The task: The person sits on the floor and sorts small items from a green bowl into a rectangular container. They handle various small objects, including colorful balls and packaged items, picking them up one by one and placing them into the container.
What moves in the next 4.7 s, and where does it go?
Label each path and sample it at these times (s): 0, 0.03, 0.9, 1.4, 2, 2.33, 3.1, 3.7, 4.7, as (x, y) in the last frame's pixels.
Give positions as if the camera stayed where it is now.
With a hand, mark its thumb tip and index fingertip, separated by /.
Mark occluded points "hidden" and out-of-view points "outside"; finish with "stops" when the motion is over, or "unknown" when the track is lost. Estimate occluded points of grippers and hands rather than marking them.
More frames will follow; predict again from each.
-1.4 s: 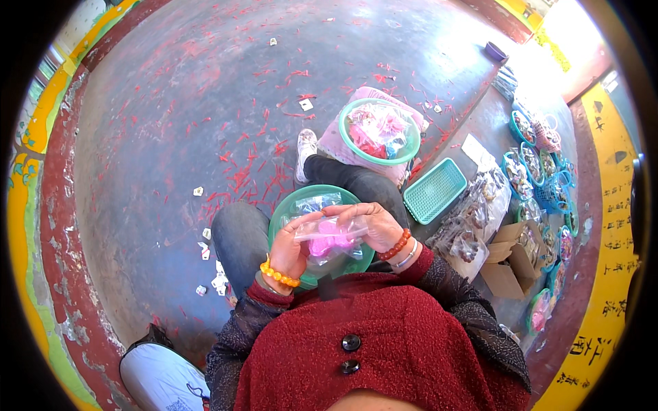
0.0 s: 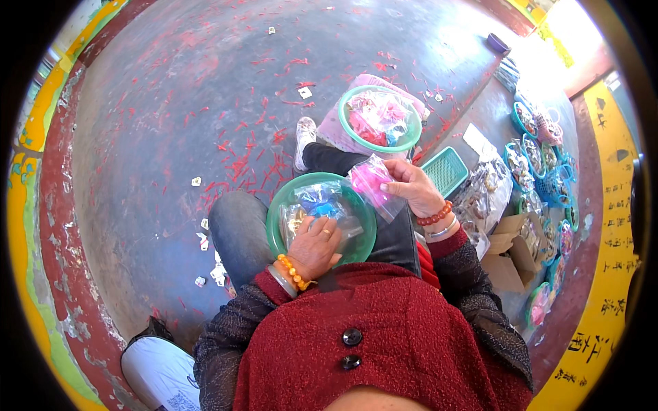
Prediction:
small clear bag of bright pink items: (374, 186) (374, 186) (354, 225) (363, 202) (341, 241) (334, 236) (336, 233) (341, 225) (342, 228)
left hand: (337, 254)/(338, 231) (337, 256)/(338, 234) (331, 223)/(330, 216) (333, 223)/(335, 205) (329, 219)/(331, 197) (326, 220)/(328, 200) (330, 252)/(320, 248) (333, 242)/(326, 240) (306, 222)/(308, 207)
right hand: (383, 185)/(374, 166) (384, 186)/(375, 167) (363, 232)/(354, 207) (375, 210)/(372, 182) (357, 238)/(343, 226) (347, 234)/(340, 226) (358, 231)/(360, 230) (358, 225)/(361, 224) (389, 131)/(387, 127)

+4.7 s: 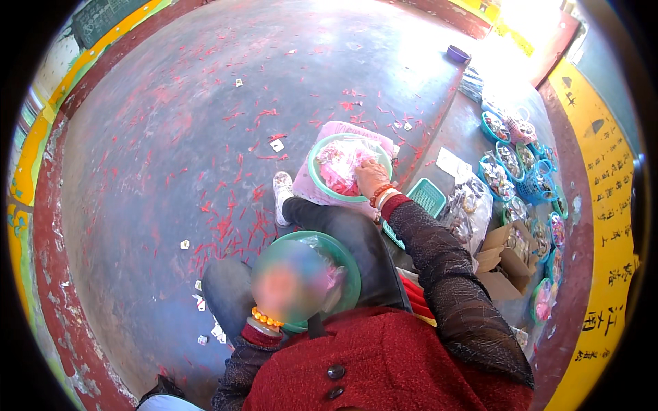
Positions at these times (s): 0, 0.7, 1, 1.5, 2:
clear zip bag of pale pink balls: (355, 160) (368, 159) (360, 192) (306, 265) (312, 271)
left hand: (294, 277)/(295, 264) (297, 277)/(295, 273) (301, 275)/(301, 272) (307, 280)/(308, 258) (299, 271)/(311, 261)
right hand: (362, 176)/(360, 173) (386, 143)/(386, 143) (380, 158)/(373, 164) (329, 233)/(323, 241) (320, 266)/(309, 264)

